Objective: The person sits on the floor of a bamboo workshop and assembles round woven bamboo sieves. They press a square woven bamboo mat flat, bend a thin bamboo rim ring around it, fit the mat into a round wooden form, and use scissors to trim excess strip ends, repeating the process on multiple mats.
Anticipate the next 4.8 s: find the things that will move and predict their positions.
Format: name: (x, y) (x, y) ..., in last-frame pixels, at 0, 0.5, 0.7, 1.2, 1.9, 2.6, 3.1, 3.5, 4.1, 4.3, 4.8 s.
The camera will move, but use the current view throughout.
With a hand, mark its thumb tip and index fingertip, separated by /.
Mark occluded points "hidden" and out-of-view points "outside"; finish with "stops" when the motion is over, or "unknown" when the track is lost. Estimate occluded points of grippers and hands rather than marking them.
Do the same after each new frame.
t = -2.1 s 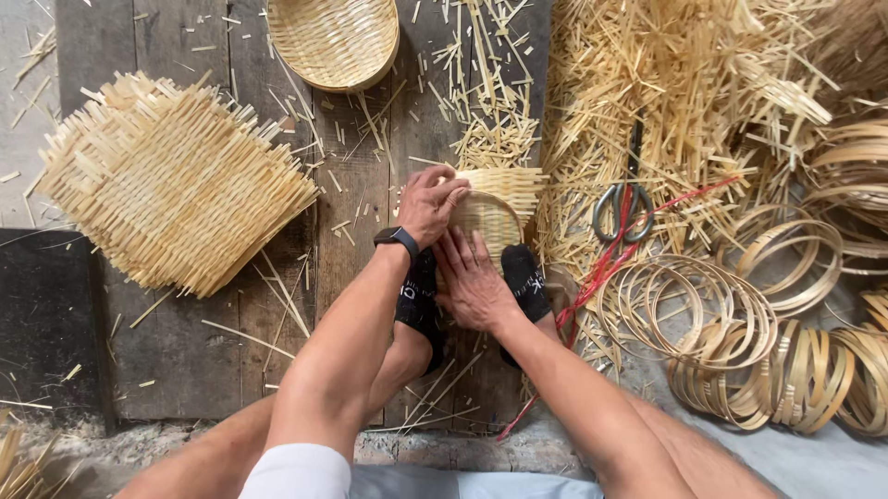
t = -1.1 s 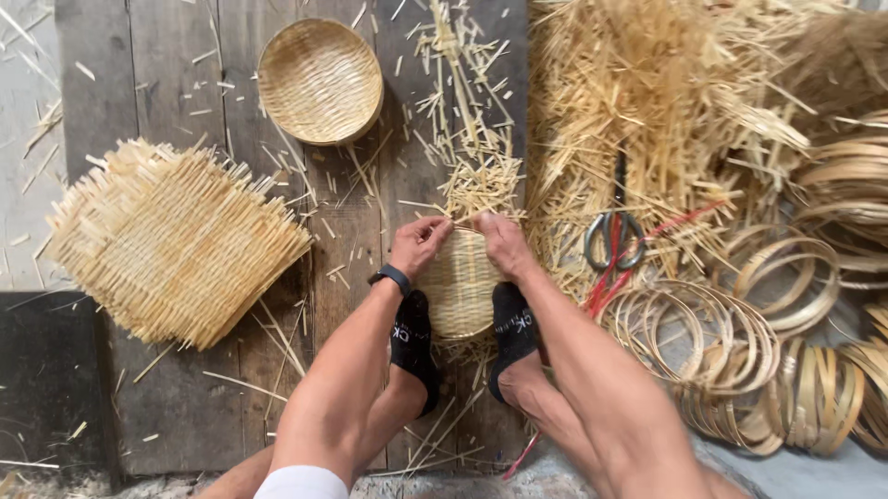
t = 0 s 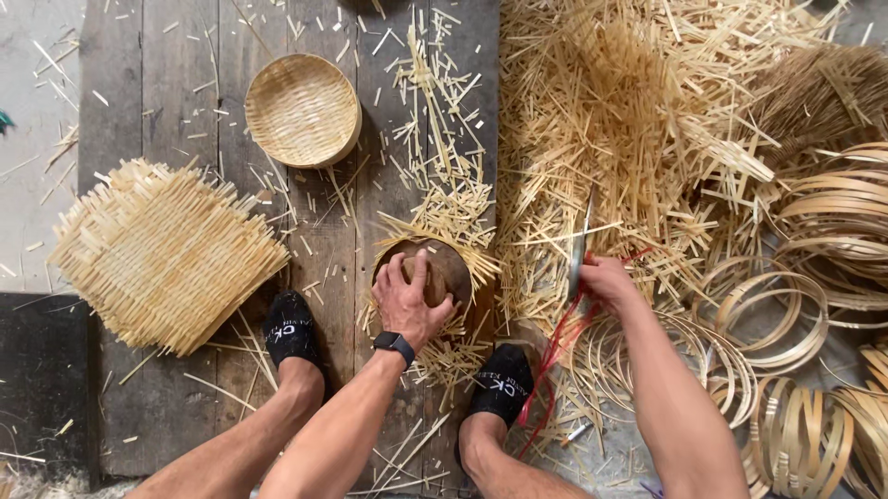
large metal scissors: (580, 252) (569, 280) (527, 290) (511, 278) (519, 280) (520, 278) (516, 276) (512, 273) (505, 269) (509, 271) (513, 270)
round dark wooden form: (423, 277) (438, 289) (443, 289) (451, 295) (444, 299) stops
left hand: (451, 303)/(424, 249) (470, 320)/(439, 264) (473, 314)/(452, 263) (465, 326)/(468, 276) (473, 322)/(439, 266) (459, 332)/(451, 273) (474, 316)/(428, 264) (461, 330)/(451, 266) (462, 333)/(464, 271) (464, 332)/(456, 269) (457, 337)/(469, 279)
right hand: (562, 272)/(568, 273) (561, 297)/(578, 286) (530, 308)/(560, 288) (527, 282)/(551, 279) (531, 288)/(554, 281) (535, 281)/(551, 281) (529, 289)/(552, 274) (525, 282)/(547, 269) (523, 284)/(538, 267) (542, 275)/(547, 275) (537, 279)/(547, 269)

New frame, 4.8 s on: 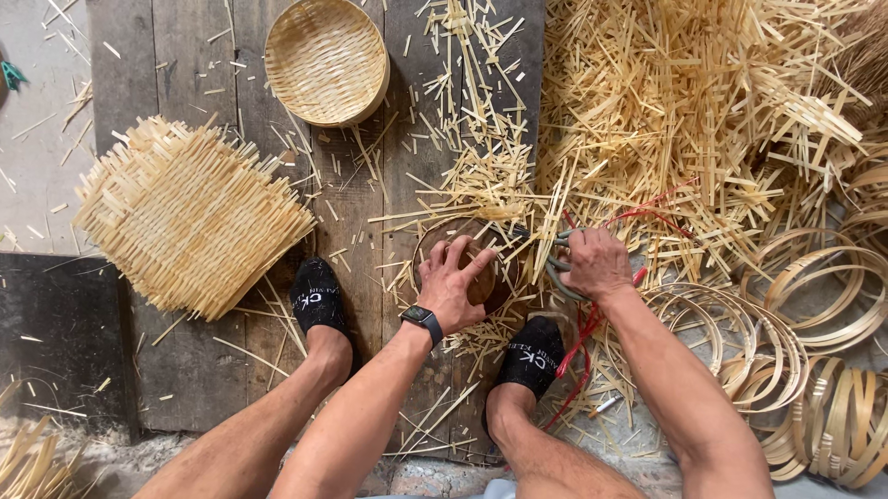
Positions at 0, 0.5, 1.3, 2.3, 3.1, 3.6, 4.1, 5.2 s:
large metal scissors: (541, 244) (536, 240) (521, 247) (622, 223) stops
round dark wooden form: (465, 268) (465, 268) (465, 280) (476, 280) (481, 283) (479, 272) (472, 280) (546, 303)
woven bamboo sieve with rim: hidden hidden hidden hidden hidden hidden (465, 278) (442, 252)
left hand: (480, 312)/(494, 253) (486, 312)/(495, 249) (460, 323)/(503, 290) (481, 224)/(474, 222) (441, 270)/(431, 261) (446, 299)/(450, 295) (438, 287)/(440, 271) (492, 287)/(489, 264)
right hand: (566, 253)/(577, 244) (557, 267)/(577, 246) (546, 267)/(566, 248) (521, 264)/(526, 254) (528, 287)/(529, 284) (520, 296)/(517, 300) (502, 304)/(536, 255) (588, 311)/(558, 296)

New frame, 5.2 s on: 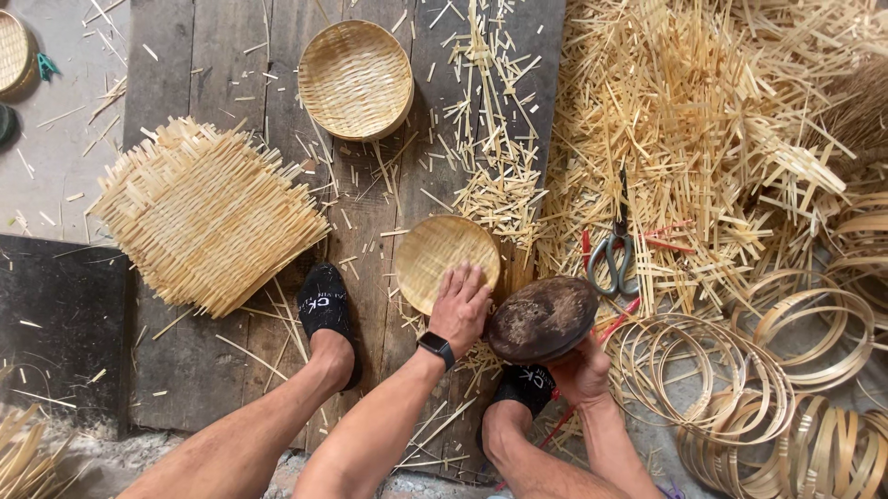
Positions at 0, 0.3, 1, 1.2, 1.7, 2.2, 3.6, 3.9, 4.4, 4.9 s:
round dark wooden form: (542, 320) (524, 325) (528, 349) (530, 349) (511, 325) (490, 286) hidden hidden hidden hidden
woven bamboo sieve with rim: (447, 263) (450, 246) (353, 80) (352, 75) (350, 80) stops
square woven bamboo mat: (208, 216) (208, 216) (208, 216) (208, 216) (208, 216) (211, 208) (471, 289) (476, 297) stops
thin bamboo rim ring: hidden hidden hidden hidden hidden hidden hidden hidden (695, 395) (789, 408)
left hand: (491, 301)/(489, 280) (451, 302)/(462, 286) (362, 140)/(374, 128) (362, 137)/(374, 126) (373, 147)/(364, 113) (277, 270)/(243, 227) (419, 279)/(410, 268) (413, 287)/(401, 273) (381, 271)/(341, 246) (533, 304)/(533, 279)
right hand: (583, 330)/(554, 314) (563, 329)/(537, 319) (568, 347)/(542, 335) (567, 348)/(542, 336) (548, 331)/(521, 317) (558, 303)/(532, 298) (527, 300)/(533, 287) (537, 308)/(551, 294) (702, 413)/(729, 425) (851, 347)/(856, 355)

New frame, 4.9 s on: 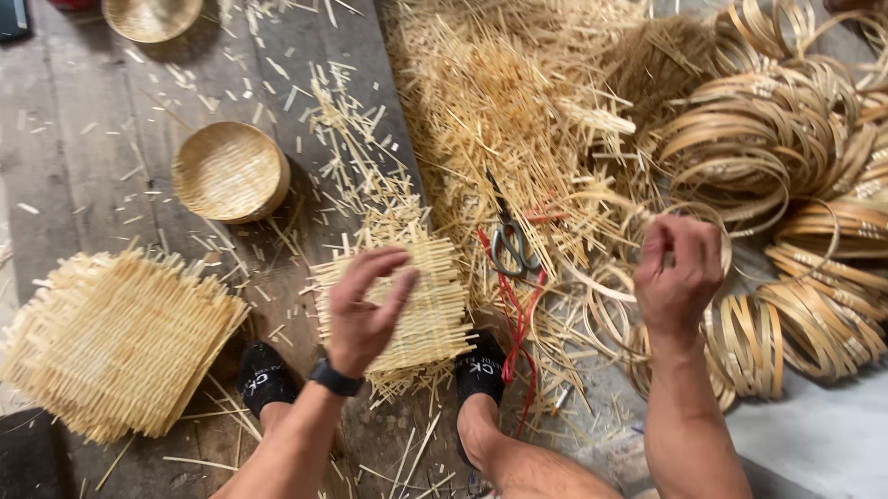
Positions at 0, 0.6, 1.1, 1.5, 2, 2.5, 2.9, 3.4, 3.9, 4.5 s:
square woven bamboo mat: (398, 305) (398, 305) (398, 305) (398, 305) (398, 305) (398, 305) (398, 305) (398, 305) (398, 305) (386, 288)
thin bamboo rim ring: (638, 284) (455, 376) (461, 359) (425, 314) (413, 323) (401, 293) stops
left hand: (413, 277)/(409, 259) (403, 272)/(422, 322) (400, 269)/(408, 322) (346, 266)/(365, 287) (342, 269)/(339, 303) (343, 286)/(339, 280) (348, 298)/(343, 291) (349, 296)/(345, 288) (354, 295)/(347, 288) (386, 254)/(385, 243)
right hand: (651, 221)/(658, 226) (423, 328)/(419, 316) (417, 315)/(422, 289) (491, 247)/(471, 270) (456, 245)/(460, 277) (448, 266)/(452, 259) (441, 281)/(443, 269) (443, 277)/(445, 270) (444, 274)/(447, 266) (386, 352)/(376, 297)

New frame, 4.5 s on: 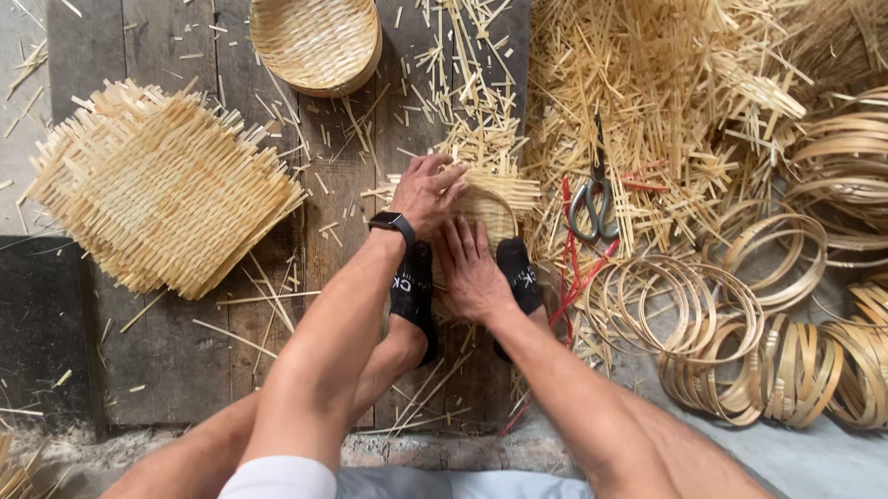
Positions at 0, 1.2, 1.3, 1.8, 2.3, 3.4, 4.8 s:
large metal scissors: (597, 194) (597, 194) (597, 194) (599, 192) (599, 234) (529, 225) (521, 238)
round dark wooden form: hidden hidden hidden (440, 228) (459, 238) (453, 241) (449, 249)
square woven bamboo mat: (469, 229) (465, 242) (482, 238) (466, 179) (479, 182) (439, 206) hidden
left hand: (461, 186)/(462, 173) (471, 208)/(456, 187) (470, 203)/(460, 186) (442, 272)/(439, 240) (478, 279)/(483, 211) (469, 283)/(474, 217) (438, 289)/(482, 231)
right hand: (436, 289)/(441, 229) (605, 186)/(605, 187) (665, 208)/(669, 220) (574, 224)/(610, 199) (559, 254)/(575, 261) (532, 246)/(556, 232) (538, 238)/(550, 236)

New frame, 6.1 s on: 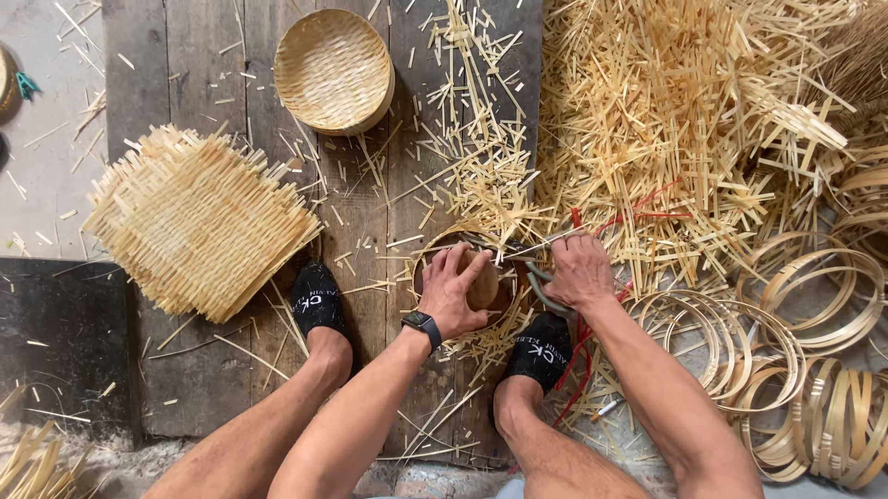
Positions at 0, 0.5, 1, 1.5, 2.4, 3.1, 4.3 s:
large metal scissors: (530, 258) (538, 260) (530, 256) (559, 246) (616, 232) stops
round dark wooden form: (463, 277) (461, 274) (462, 278) (463, 277) (480, 287) (479, 279) (504, 274)
thin bamboo rim ring: hidden hidden hidden (463, 277) (480, 285) (479, 279) (495, 264)
left hand: (479, 319)/(488, 254) (479, 316)/(485, 249) (478, 327)/(497, 261) (469, 325)/(498, 269) (469, 232)/(454, 220) (435, 273)/(433, 274) (476, 285)/(472, 251)
right hand: (548, 272)/(567, 262) (561, 264)/(573, 265) (564, 268)/(573, 262) (574, 263)/(589, 260) (527, 275)/(538, 269) (526, 285)/(526, 279) (512, 298)/(507, 271)

